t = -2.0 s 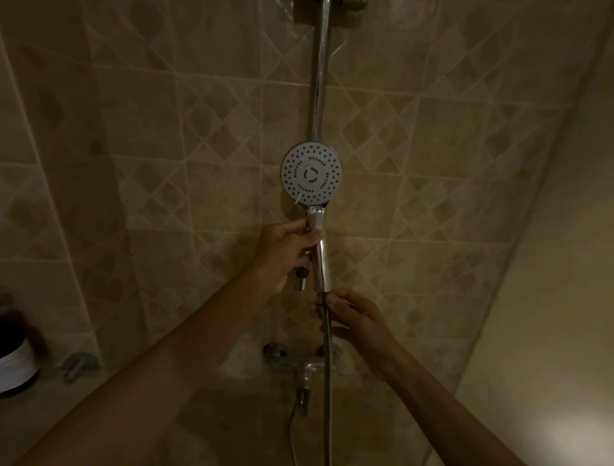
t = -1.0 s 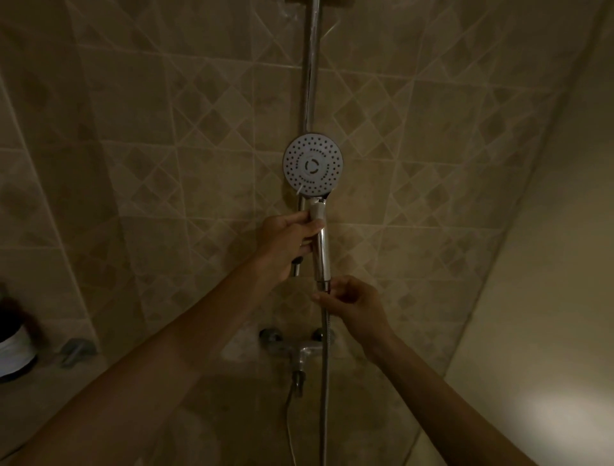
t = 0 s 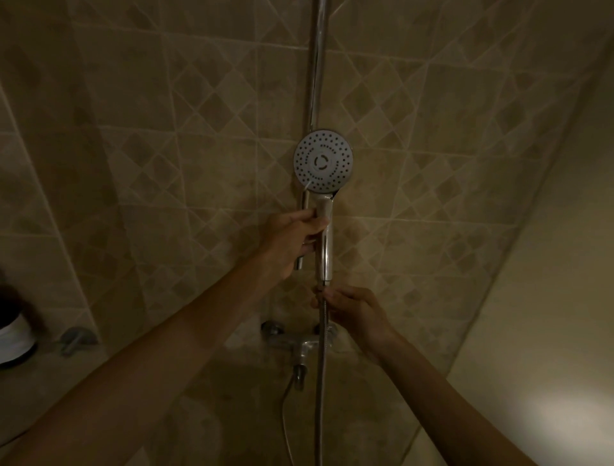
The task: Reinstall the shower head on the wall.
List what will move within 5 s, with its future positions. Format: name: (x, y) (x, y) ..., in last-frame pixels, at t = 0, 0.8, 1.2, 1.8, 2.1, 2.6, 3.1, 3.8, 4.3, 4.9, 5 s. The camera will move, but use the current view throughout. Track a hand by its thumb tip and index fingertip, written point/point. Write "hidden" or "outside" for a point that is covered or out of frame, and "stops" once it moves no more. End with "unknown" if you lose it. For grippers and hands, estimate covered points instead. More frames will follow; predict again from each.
chrome handheld shower head: (324, 185) (329, 195) (350, 230) (362, 324) (369, 351) (394, 371) (431, 402) (459, 395) (446, 394) (445, 402) (446, 403)
flexible metal shower hose: (320, 380) (334, 382) (334, 413) outside outside outside outside outside outside outside outside
chrome faucet lever: (299, 376) (299, 376) (299, 376) (307, 366) (311, 361) (303, 368) stops
left hand: (325, 221)/(328, 214) (329, 232)/(334, 227) (347, 264)/(355, 262) (349, 354)/(353, 342) (307, 373)/(309, 368) (298, 377)/(306, 378) (297, 369)/(296, 392) (296, 374)/(297, 386) (298, 390)/(296, 388) (298, 388)/(296, 396) (298, 388)/(295, 400)
right hand: (323, 291)/(314, 299) (327, 291)/(318, 307) (346, 293)/(331, 298) (344, 374)/(344, 358) (352, 402)/(353, 385) (366, 415)/(368, 404) (393, 430)/(409, 422) (418, 418)/(433, 415) (408, 418)/(421, 413) (408, 428)/(421, 420) (409, 429)/(421, 423)

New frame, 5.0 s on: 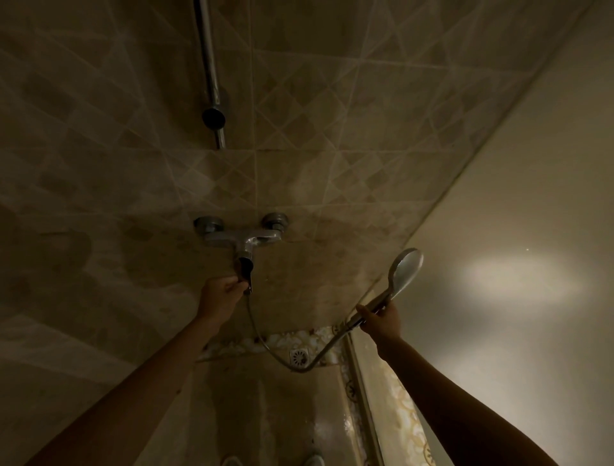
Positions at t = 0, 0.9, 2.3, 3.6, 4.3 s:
chrome handheld shower head: (397, 283) (397, 284) (348, 256) outside outside
flexible metal shower hose: (301, 370) (314, 373) (310, 387) (296, 237) (269, 83)
left hand: (244, 285)/(243, 296) (245, 284)/(244, 294) (335, 317)/(339, 303) (307, 96)/(315, 82) outside
right hand: (359, 308)/(371, 300) (359, 311)/(368, 303) (336, 303)/(334, 281) (313, 58)/(302, 43) outside

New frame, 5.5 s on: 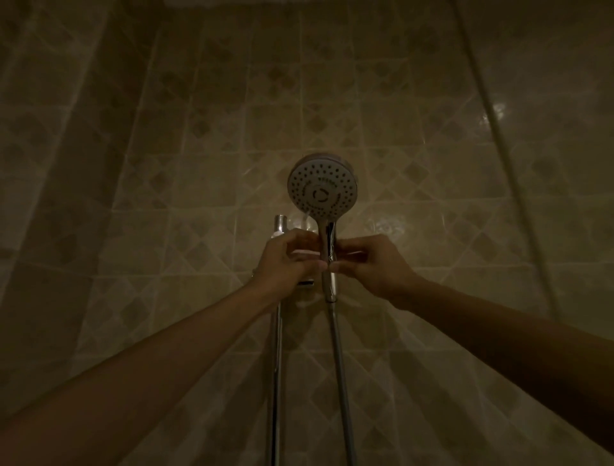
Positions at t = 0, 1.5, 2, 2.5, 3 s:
chrome handheld shower head: (325, 209) (300, 175) (313, 190) (317, 194) (313, 196)
flexible metal shower hose: (342, 384) (323, 371) (313, 384) (313, 393) (317, 409)
left hand: (324, 270)/(319, 243) (297, 226)/(300, 202) (302, 239)/(305, 213) (303, 246)/(308, 229) (306, 270)/(309, 238)
right hand: (333, 271)/(326, 248) (305, 232)/(303, 204) (310, 244)/(306, 218) (311, 247)/(306, 231) (310, 261)/(310, 242)

